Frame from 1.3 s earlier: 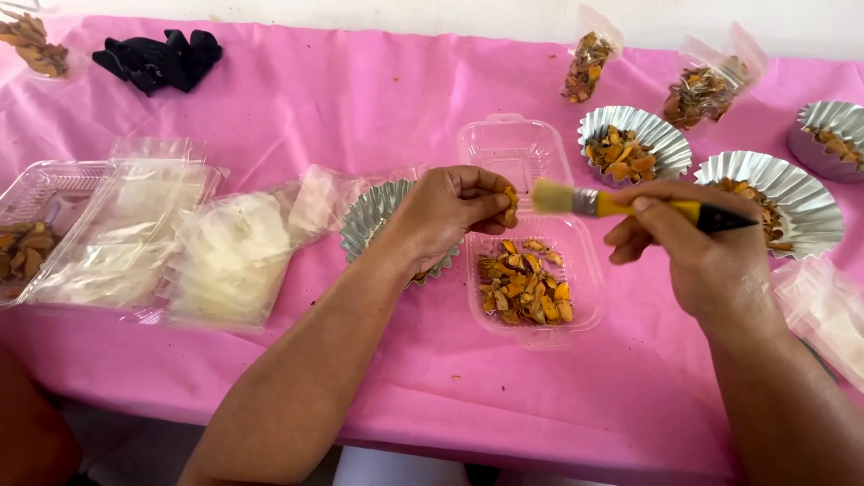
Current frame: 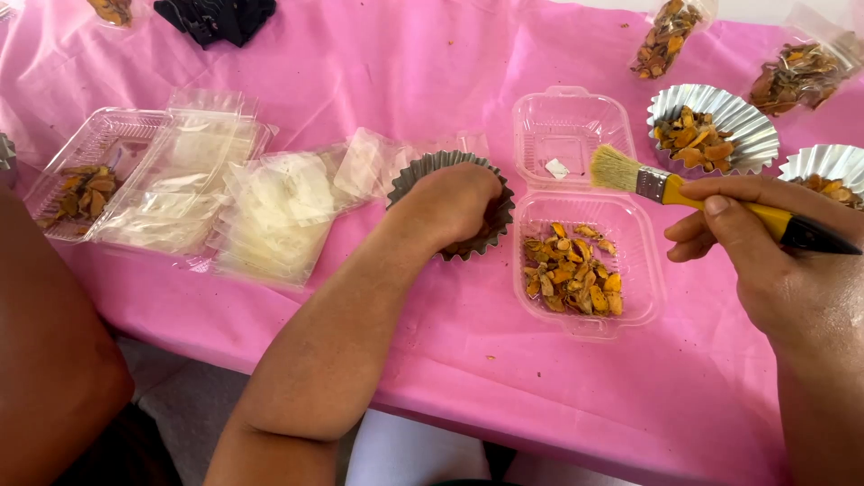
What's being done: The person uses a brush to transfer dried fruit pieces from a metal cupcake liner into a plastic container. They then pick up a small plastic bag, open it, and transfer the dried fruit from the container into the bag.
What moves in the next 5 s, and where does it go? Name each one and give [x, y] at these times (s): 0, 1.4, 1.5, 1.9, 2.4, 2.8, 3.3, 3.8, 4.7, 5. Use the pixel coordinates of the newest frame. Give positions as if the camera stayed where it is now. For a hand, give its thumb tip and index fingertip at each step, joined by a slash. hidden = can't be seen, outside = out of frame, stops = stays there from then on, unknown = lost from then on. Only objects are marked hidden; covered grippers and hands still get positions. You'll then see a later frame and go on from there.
yellow-handled paintbrush: [715, 197] [671, 229] [696, 198] [722, 172] [715, 193] [714, 199] [720, 200] [710, 208] [754, 181] [760, 183]
fluted metal cupcake liner: [450, 205] [450, 205] [450, 205] [450, 205] [450, 205] [450, 205] [450, 205] [450, 205] [450, 205] [390, 199]
dried orange fruit piece: hidden [548, 160] [555, 167] [568, 180] hidden hidden hidden hidden hidden hidden
left hand: [457, 216]/[474, 229] [546, 161]/[553, 159] [551, 167]/[559, 163] [566, 183]/[570, 180] [484, 212]/[513, 221] [417, 236]/[434, 242] [409, 244]/[427, 238] [482, 187]/[507, 157] [543, 217]/[593, 207] [445, 222]/[464, 225]
right hand: [718, 192]/[688, 182] [673, 230]/[645, 215] [704, 214]/[678, 190] [726, 179]/[701, 166] [716, 194]/[687, 177] [715, 197]/[686, 187] [722, 198]/[691, 189] [705, 213]/[684, 199] [755, 180]/[728, 167] [764, 184]/[726, 170]

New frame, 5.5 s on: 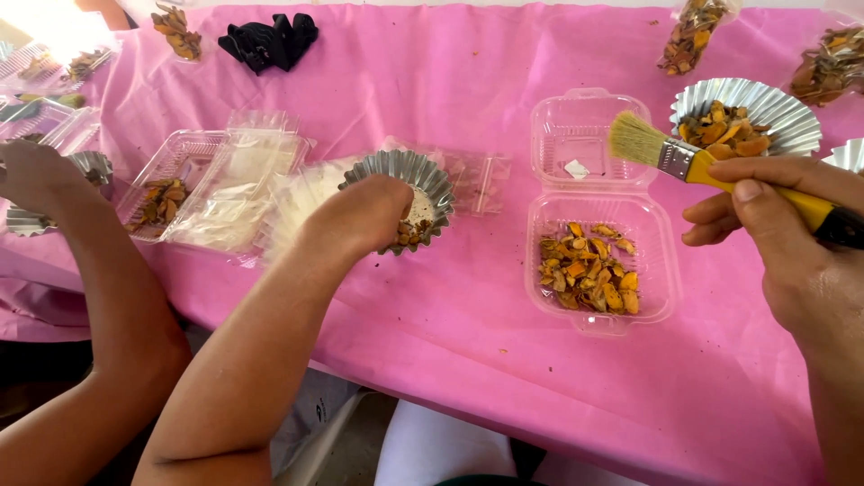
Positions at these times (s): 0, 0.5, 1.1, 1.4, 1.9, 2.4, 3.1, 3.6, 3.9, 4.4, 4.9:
yellow-handled paintbrush: [740, 180] [732, 178] [706, 197] [711, 219] [749, 170] [743, 170] [720, 176] [712, 179] [709, 177] [685, 205] [695, 207]
dried orange fruit piece: hidden hidden [534, 187] [559, 168] hidden hidden hidden hidden hidden hidden hidden
left hand: [363, 227]/[385, 223] [389, 245]/[398, 242] [527, 187]/[534, 179] [554, 168]/[561, 161] [547, 230]/[576, 238] [556, 232]/[559, 249] [415, 240]/[422, 241] [429, 242]/[427, 246] [415, 227]/[422, 235] [528, 180]/[535, 170] [548, 182]/[556, 171]
right hand: [745, 180]/[715, 169] [745, 182]/[709, 171] [713, 211]/[682, 190] [712, 211]/[677, 209] [752, 171]/[725, 160] [754, 171]/[722, 163] [741, 184]/[711, 170] [731, 187]/[702, 172] [733, 186]/[702, 172] [700, 231]/[670, 205] [719, 217]/[686, 200]

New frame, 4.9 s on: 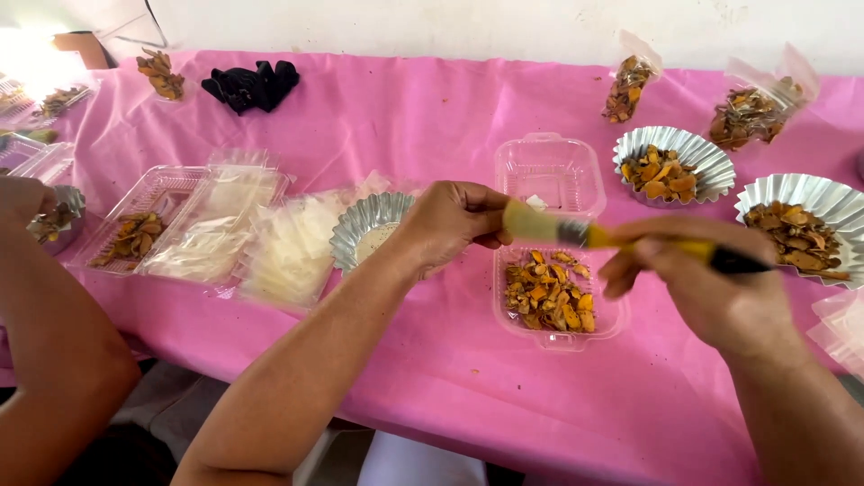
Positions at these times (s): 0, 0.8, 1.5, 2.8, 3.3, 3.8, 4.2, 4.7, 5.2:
yellow-handled paintbrush: [632, 239] [690, 205] [649, 219] hidden hidden [678, 206] [679, 239] [674, 237] [662, 232]
fluted metal cupcake liner: [383, 238] [383, 238] [402, 246] [294, 458] [265, 457] [275, 410] [269, 387] [283, 317] [449, 262]
left hand: [511, 218]/[518, 208] [509, 271]/[548, 272] [355, 268]/[342, 249] outside outside/[212, 476] [212, 445]/[202, 440] [202, 428]/[200, 412] [233, 354]/[223, 328] [396, 265]/[389, 240]
right hand: [652, 247]/[625, 233] [692, 203]/[667, 191] [643, 224]/[621, 215] unknown

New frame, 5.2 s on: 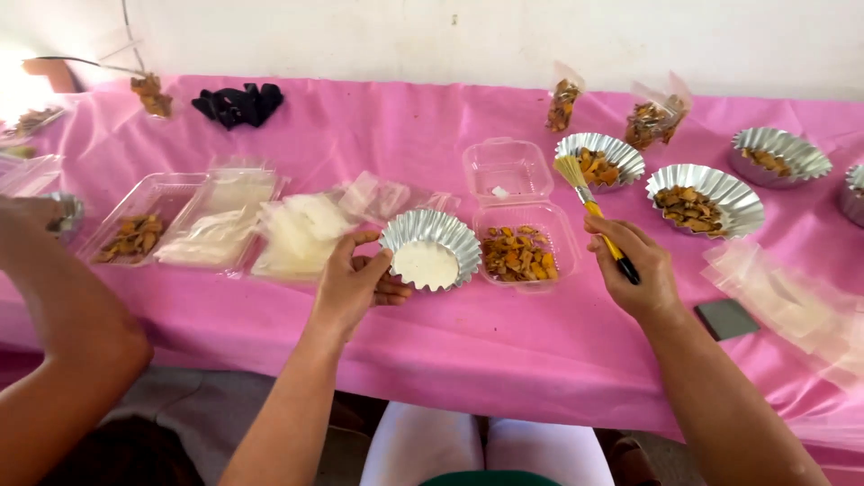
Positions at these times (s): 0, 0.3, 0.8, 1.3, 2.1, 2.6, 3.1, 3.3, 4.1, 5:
yellow-handled paintbrush: [598, 219] [600, 221] [537, 182] [514, 177] stops
small clear zip bag: hidden hidden hidden [363, 202] [357, 205] [416, 271] [487, 382] [444, 344] [398, 210] [367, 220]
left hand: [386, 252]/[377, 235] [389, 286]/[384, 256] [252, 396]/[242, 337] [386, 444]/[378, 416] [359, 474]/[355, 462] [343, 403]/[322, 356] [480, 456]/[397, 340] [404, 438]/[296, 346] [269, 434]/[266, 406] [431, 425]/[392, 340]
right hand: [593, 239]/[582, 225] [589, 241]/[582, 223] [553, 207]/[523, 164] [380, 208]/[368, 195] [337, 210]/[339, 219] [466, 253]/[462, 241] [524, 386]/[511, 357] [512, 337]/[509, 309] [415, 218]/[417, 178] [419, 317]/[405, 269]

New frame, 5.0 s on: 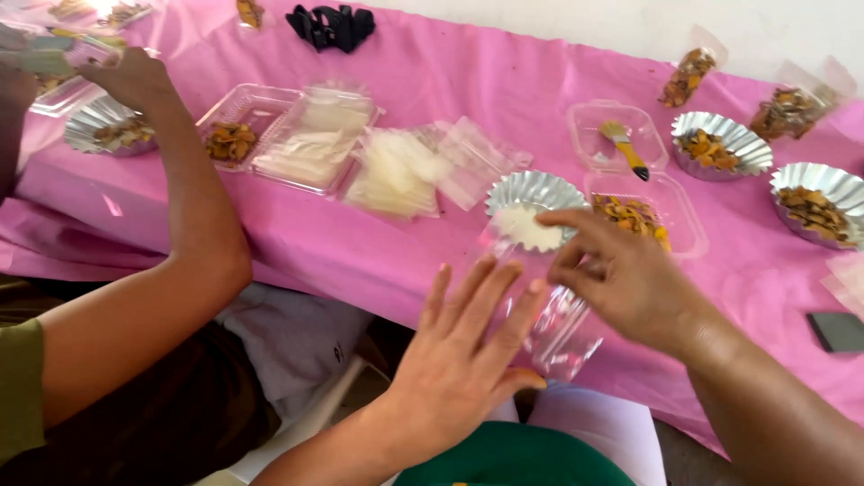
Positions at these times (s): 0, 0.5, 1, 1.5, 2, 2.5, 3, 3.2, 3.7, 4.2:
small clear zip bag: [543, 304] [552, 363] [550, 356] [579, 359] [580, 367] [573, 328] [581, 382] [586, 391] [577, 377] [579, 391]
left hand: [553, 384]/[538, 290] [533, 406]/[556, 309] [532, 417]/[544, 303] [583, 414]/[570, 300] [571, 426]/[572, 303] [587, 428]/[573, 307] [592, 452]/[598, 321] [605, 471]/[606, 331] [588, 436]/[596, 328] [584, 426]/[628, 332]
right hand: [544, 275]/[534, 223] [572, 356]/[563, 281] [569, 383]/[577, 399] [607, 367]/[591, 390] [601, 364]/[574, 359] [595, 357]/[610, 374] [602, 396]/[608, 403] [615, 398]/[605, 404] [574, 387]/[574, 389] [595, 382]/[583, 343]

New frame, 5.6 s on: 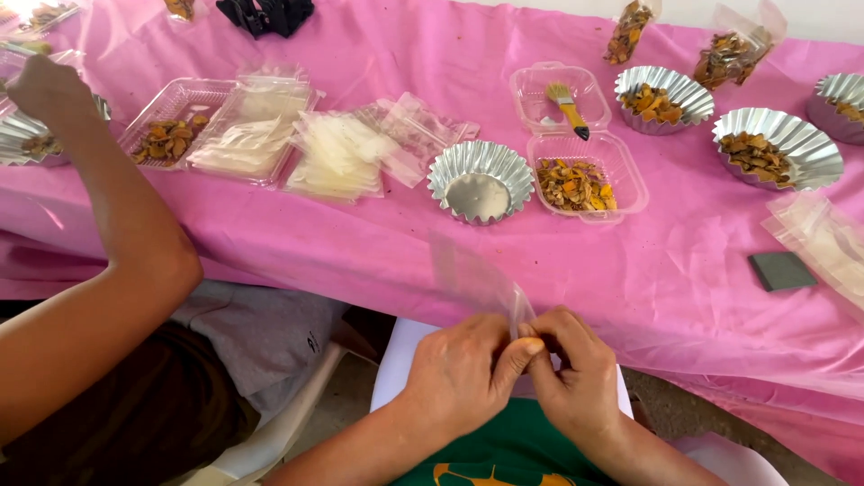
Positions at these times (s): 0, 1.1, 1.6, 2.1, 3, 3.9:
small clear zip bag: [483, 286] [489, 286] [501, 307] [496, 297] [543, 367] [536, 348]
left hand: [533, 349]/[502, 354] [493, 319]/[474, 351] [487, 339]/[472, 370] [489, 337]/[480, 370] [530, 400]/[557, 294] [511, 370]/[545, 294]
right hand: [530, 337]/[527, 346] [529, 342]/[537, 357] [553, 341]/[531, 314] [527, 349]/[512, 315] [543, 354]/[545, 371] [530, 336]/[518, 317]

